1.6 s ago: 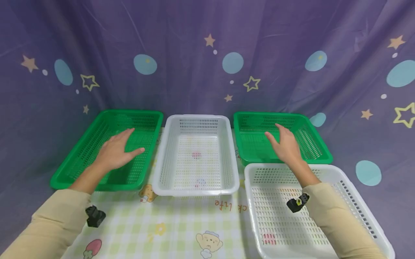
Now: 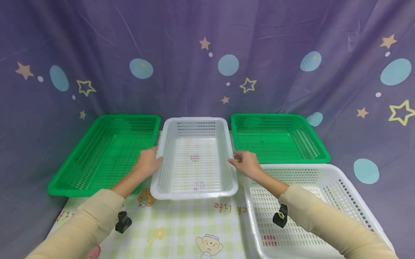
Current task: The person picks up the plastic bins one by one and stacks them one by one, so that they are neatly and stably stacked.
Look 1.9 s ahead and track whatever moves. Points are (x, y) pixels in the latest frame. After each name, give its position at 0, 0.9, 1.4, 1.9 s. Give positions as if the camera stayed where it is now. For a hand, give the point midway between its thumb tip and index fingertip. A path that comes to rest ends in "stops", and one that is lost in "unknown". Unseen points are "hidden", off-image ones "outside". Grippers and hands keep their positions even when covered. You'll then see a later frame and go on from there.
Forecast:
left hand: (154, 152) (154, 154) (151, 149) (147, 147)

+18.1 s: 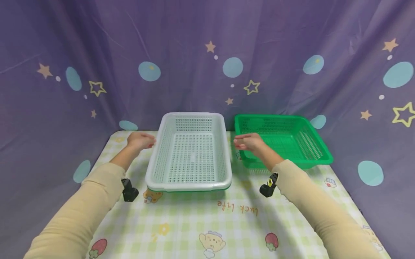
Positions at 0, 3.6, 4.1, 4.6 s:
green perforated plastic bin: (281, 141) (279, 130) (265, 119) (243, 108)
left hand: (150, 140) (226, 132) (208, 126) (191, 120)

